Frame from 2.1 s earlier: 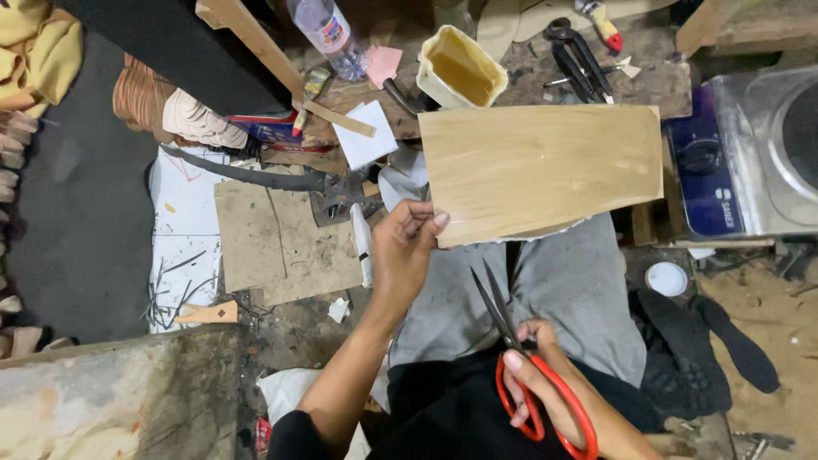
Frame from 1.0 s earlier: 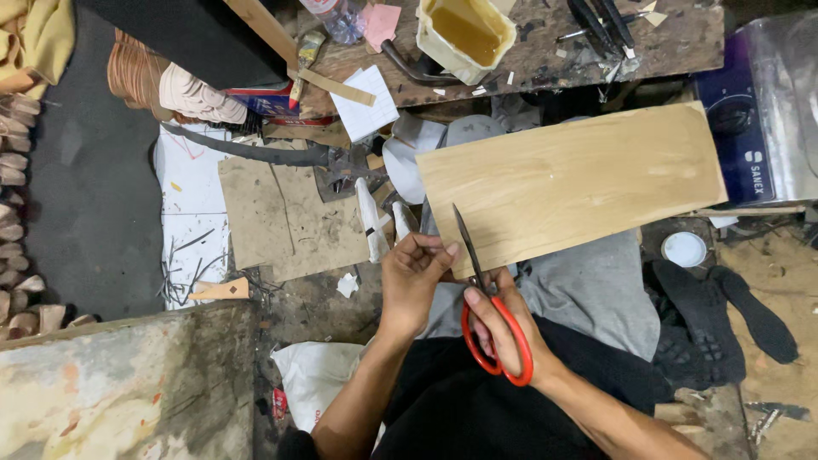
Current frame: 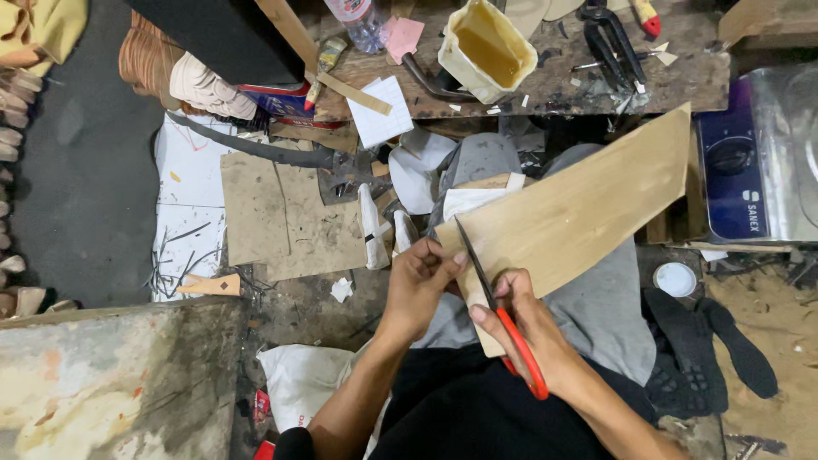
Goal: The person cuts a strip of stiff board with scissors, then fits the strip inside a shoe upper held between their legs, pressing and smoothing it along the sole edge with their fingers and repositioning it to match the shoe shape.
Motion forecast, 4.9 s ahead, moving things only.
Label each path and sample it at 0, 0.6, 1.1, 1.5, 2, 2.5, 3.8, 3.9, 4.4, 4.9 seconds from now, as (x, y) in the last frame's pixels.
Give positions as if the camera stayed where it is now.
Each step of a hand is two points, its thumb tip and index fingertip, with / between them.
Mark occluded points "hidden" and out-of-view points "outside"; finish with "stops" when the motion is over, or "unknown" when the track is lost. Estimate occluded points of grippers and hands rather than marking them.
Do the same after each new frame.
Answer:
large tan board sheet: (573, 215) (573, 204) (558, 213) (558, 213) (535, 207) (561, 185) (561, 197) (559, 198) (567, 217) (569, 208)
red-handled scissors: (496, 309) (472, 284) (490, 249) (500, 253) (511, 261) (493, 345) (484, 308) (483, 307) (476, 300) (474, 294)
narrow tan board strip: (476, 307) (462, 303) (349, 120) (347, 92) stops
narrow tan board strip: hidden hidden hidden hidden hidden hidden hidden hidden (449, 271) (461, 300)
left hand: (462, 254)/(455, 260) (439, 260)/(438, 258) (306, 101)/(315, 87) (338, 142)/(357, 144) (440, 259)/(444, 246) (441, 189)/(436, 191) (441, 243)/(440, 245) (436, 237)/(432, 238) (445, 262)/(437, 260) (440, 260)/(436, 266)
right hand: (479, 308)/(499, 296) (455, 287)/(474, 271) (478, 256)/(495, 237) (488, 260)/(509, 246) (499, 267)/(516, 258) (493, 340)/(486, 350) (464, 302)/(469, 274) (465, 305)/(467, 289) (462, 293)/(480, 291) (455, 293)/(476, 282)

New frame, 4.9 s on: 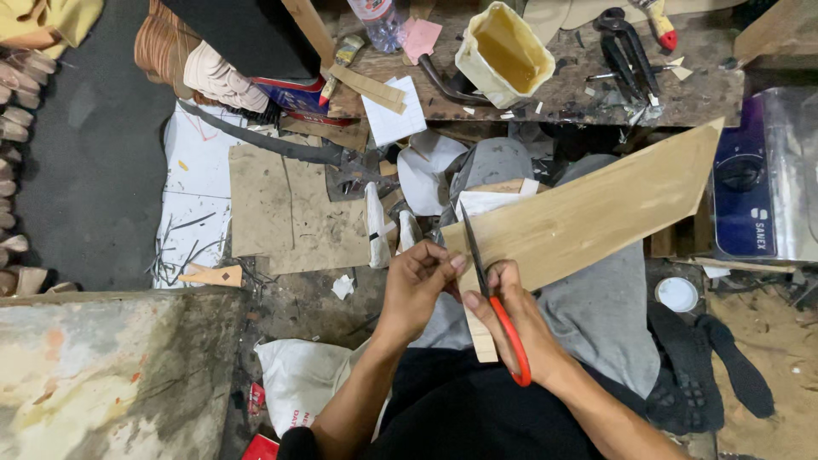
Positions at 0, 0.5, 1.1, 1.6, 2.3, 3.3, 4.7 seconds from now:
large tan board sheet: (591, 215) (591, 212) (591, 212) (574, 210) (596, 197) (588, 197) (579, 200)
red-handled scissors: (489, 296) (505, 268) (530, 257) (567, 245) (508, 323) (494, 296) (490, 278)
narrow tan board strip: (470, 300) (384, 191) (369, 72) stops
left hand: (455, 260)/(451, 266) (361, 166)/(373, 157) (312, 46)/(285, 55) (486, 280)/(475, 275) (478, 201)/(471, 202) (458, 236)/(456, 235) (419, 223)/(425, 218)
right hand: (470, 294)/(491, 284) (486, 267)/(512, 254) (514, 262)/(539, 247) (549, 245)/(575, 232) (511, 318)/(508, 321) (479, 292)/(485, 264) (472, 279)/(496, 262)

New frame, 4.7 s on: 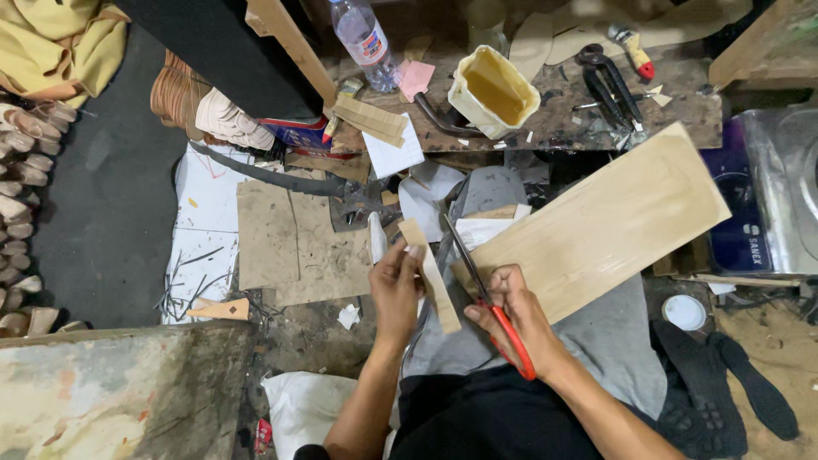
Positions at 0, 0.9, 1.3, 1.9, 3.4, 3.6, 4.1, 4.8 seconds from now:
large tan board sheet: (601, 227) (601, 227) (601, 227) (560, 244) outside stops
red-handled scissors: (489, 304) (687, 225) (689, 76) (650, 81) stops
narrow tan board strip: (371, 114) (371, 114) (371, 114) (371, 114) (371, 114) (371, 114) (371, 114) (422, 107)
narrow tan board strip: (429, 275) (355, 117) (356, 114) (356, 114) (356, 114) (356, 114) (340, 107) (389, 129)
left hand: (416, 252)/(423, 247) (350, 135)/(325, 117) (452, 286)/(453, 281) (459, 283)/(461, 274) (533, 280)/(564, 265) (379, 135)/(369, 109) (300, 77)/(296, 83) (386, 154)/(381, 145)
right hand: (470, 305)/(493, 288) (636, 229)/(713, 193) (682, 80)/(739, 31) (640, 120)/(671, 48) (632, 259)/(671, 233) (663, 302)/(700, 285) (662, 304)/(703, 290) (442, 182)/(455, 141)

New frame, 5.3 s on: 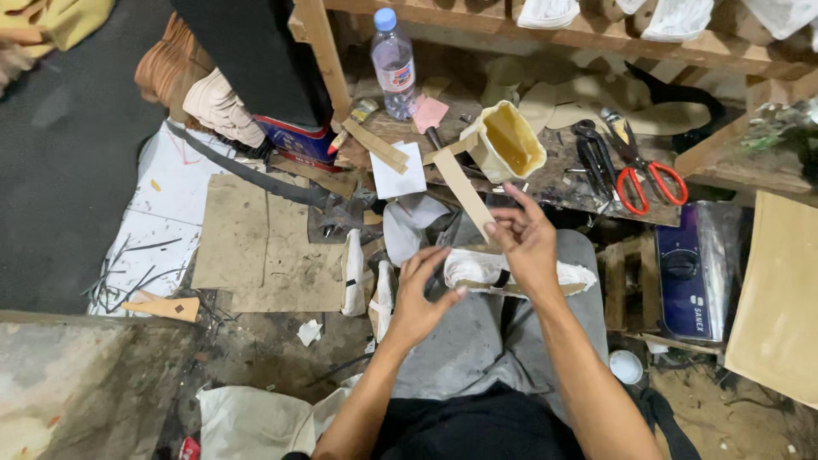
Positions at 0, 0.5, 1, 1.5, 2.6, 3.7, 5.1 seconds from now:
narrow tan board strip: (465, 193) (541, 257) (518, 260) (522, 266) (543, 261) (547, 262) (517, 321)
white shoe upper on a last: (518, 275) (529, 266) (526, 265) (530, 267) (535, 265) (544, 265) (519, 324)
left hand: (456, 288)/(446, 249) (479, 237)/(479, 225) (469, 235)/(485, 228) (494, 249)/(483, 230) (472, 234)/(485, 229) (514, 255)/(497, 237) (489, 318)/(471, 244)
right hand: (486, 225)/(508, 183) (590, 270)/(611, 241) (566, 271)/(583, 243) (557, 276)/(584, 236) (506, 205)/(534, 172) (669, 226)/(711, 208) (549, 381)/(554, 290)

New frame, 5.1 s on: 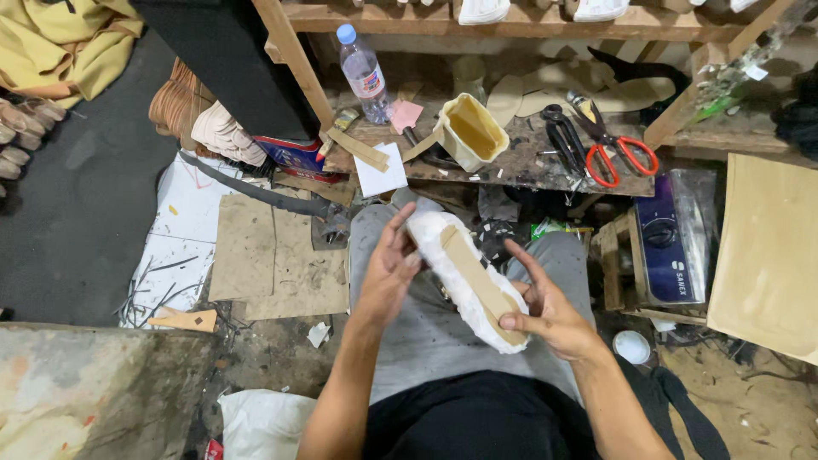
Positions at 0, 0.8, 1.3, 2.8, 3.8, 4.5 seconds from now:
narrow tan board strip: (481, 284) (329, 280) (371, 238) (457, 223) stops
white shoe upper on a last: (468, 276) (325, 294) (365, 246) (438, 219) (434, 220) (433, 223)
left hand: (430, 267)/(418, 207) (311, 319)/(290, 294) (357, 277)/(330, 248) (433, 281)/(419, 264) stops
right hand: (495, 324)/(504, 245) (486, 141)/(475, 137) (497, 146)/(474, 143) (475, 253)/(451, 221) (469, 288)/(443, 258) (468, 275)/(442, 250)

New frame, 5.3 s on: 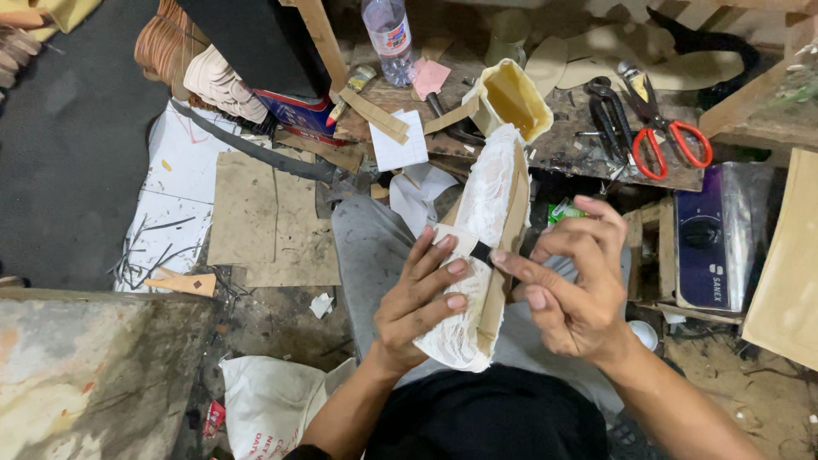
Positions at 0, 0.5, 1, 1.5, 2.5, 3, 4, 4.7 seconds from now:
narrow tan board strip: (506, 249) (438, 250) (393, 262) (466, 228) (489, 236) (488, 232) (491, 230) (507, 240)
white shoe upper on a last: (481, 249) (421, 252) (380, 268) (445, 230) (465, 237) (462, 238) (464, 245) (473, 265)
left hand: (468, 314)/(462, 298) (430, 304)/(402, 275) (391, 309)/(362, 283) (442, 292)/(421, 276) (466, 304)/(447, 283) (465, 300)/(447, 278) (469, 302)/(452, 264) (468, 307)/(461, 258)
right hand: (526, 294)/(498, 259) (567, 126)/(546, 88) (539, 124)/(518, 113) (509, 290)/(462, 226) (523, 318)/(482, 280) (517, 331)/(476, 281) (515, 333)/(472, 290) (518, 335)/(475, 294)

